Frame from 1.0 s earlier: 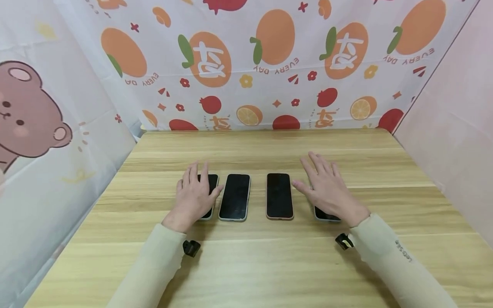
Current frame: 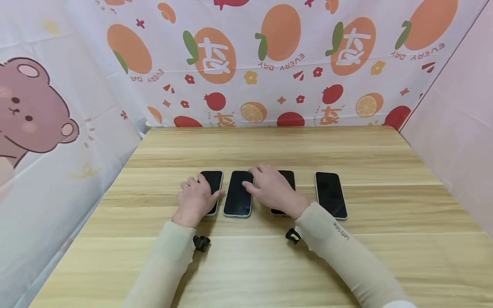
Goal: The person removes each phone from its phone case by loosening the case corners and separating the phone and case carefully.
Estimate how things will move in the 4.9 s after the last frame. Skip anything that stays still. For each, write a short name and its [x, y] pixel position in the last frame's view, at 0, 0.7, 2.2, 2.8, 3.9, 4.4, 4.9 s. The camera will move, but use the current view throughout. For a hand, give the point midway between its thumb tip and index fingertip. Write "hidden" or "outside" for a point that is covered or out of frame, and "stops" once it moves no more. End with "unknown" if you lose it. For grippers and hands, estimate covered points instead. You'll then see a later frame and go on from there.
black smartphone: [210, 190] [213, 190] [258, 160] [262, 163] [270, 165] [272, 172] [273, 168]
light blue phone case: [210, 192] [211, 193] [252, 165] [257, 169] [264, 171] [267, 177] [266, 172]
left hand: [198, 189] [196, 187] [237, 160] [247, 161] [255, 162] [250, 161] [247, 160]
right hand: [233, 178] [227, 181] [256, 155] [260, 155] [268, 156] [272, 155] [268, 171]

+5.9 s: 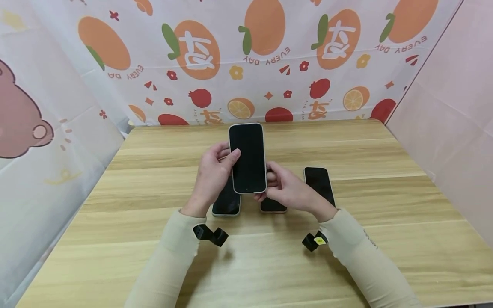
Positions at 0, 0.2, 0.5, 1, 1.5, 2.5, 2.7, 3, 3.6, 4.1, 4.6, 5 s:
black smartphone: [248, 158] [247, 158] [247, 159] [248, 161] [246, 161] [254, 166] [254, 164] [253, 164] [253, 166] [248, 169] [245, 166] [250, 160]
light blue phone case: [248, 158] [247, 158] [247, 159] [248, 161] [246, 161] [252, 166] [252, 165] [252, 164] [250, 166] [247, 169] [227, 166] [221, 164]
left hand: [226, 147] [225, 146] [225, 148] [225, 151] [224, 152] [232, 162] [232, 161] [233, 160] [231, 161] [222, 160] [214, 154] [196, 153]
right hand: [244, 179] [243, 177] [243, 178] [245, 182] [255, 165] [253, 167] [253, 166] [252, 166] [247, 169] [243, 171] [240, 165] [241, 156]

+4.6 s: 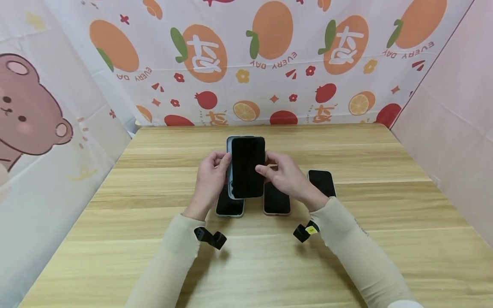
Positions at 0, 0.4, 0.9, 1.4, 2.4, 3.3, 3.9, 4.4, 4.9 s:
black smartphone: [248, 168] [249, 170] [244, 159] [236, 150] [237, 151] [235, 155] [252, 154] stops
light blue phone case: [231, 168] [224, 167] [201, 181] [194, 183] [187, 190] [187, 195] [192, 194] stops
left hand: [218, 155] [202, 154] [183, 166] [180, 172] [175, 178] [169, 184] [195, 172] [207, 173] [211, 180]
right hand: [243, 167] [245, 158] [237, 142] [229, 155] [236, 162] [237, 156] [244, 151] [241, 166] [232, 187]

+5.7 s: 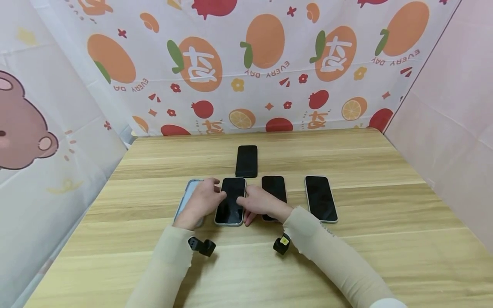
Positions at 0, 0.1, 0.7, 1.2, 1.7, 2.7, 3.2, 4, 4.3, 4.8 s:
black smartphone with light edge: [230, 201] [231, 200] [238, 191] [240, 182] [246, 182] [246, 187] [247, 187] [240, 172] stops
gray-blue phone case: [230, 201] [231, 200] [238, 191] [240, 182] [246, 182] [246, 187] [247, 187] [240, 172] stops
left hand: [207, 187] [208, 186] [221, 183] [221, 174] [228, 174] [227, 175] [227, 176] [219, 164] stops
right hand: [226, 205] [225, 203] [232, 186] [238, 175] [246, 156] [248, 161] [247, 160] [241, 195] stops

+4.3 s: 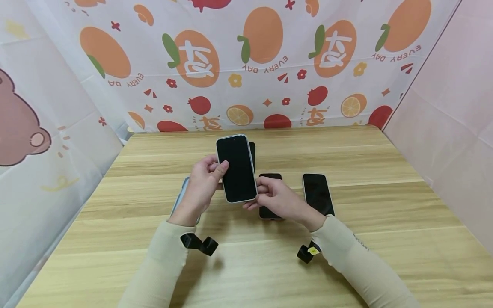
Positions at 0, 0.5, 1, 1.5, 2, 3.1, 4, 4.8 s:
black smartphone with light edge: [236, 169] [237, 170] [236, 172] [243, 174] [244, 173] [249, 173] [274, 150] [279, 153]
gray-blue phone case: [236, 169] [237, 170] [236, 172] [243, 174] [242, 173] [230, 172] [228, 188] [228, 197]
left hand: [215, 161] [216, 162] [216, 164] [222, 166] [224, 167] [217, 166] [209, 176] [212, 182]
right hand: [237, 193] [237, 194] [240, 194] [248, 170] [246, 169] [247, 169] [271, 142] [276, 146]

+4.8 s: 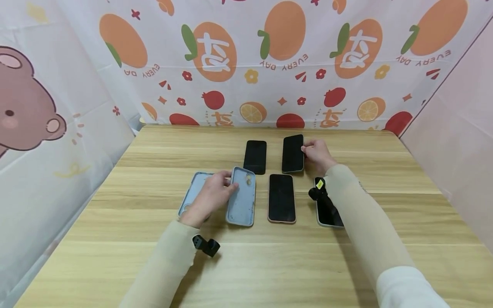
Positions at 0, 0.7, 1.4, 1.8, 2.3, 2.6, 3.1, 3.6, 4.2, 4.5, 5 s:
left hand: [223, 179] [217, 180] [214, 182] [233, 179] [250, 184] [255, 187] [257, 188] [259, 188] [265, 191] [262, 188] [263, 180]
right hand: [289, 146] [288, 153] [289, 151] [286, 158] [283, 181] [281, 193] [278, 194] [278, 196] [277, 196] [280, 186] [285, 164]

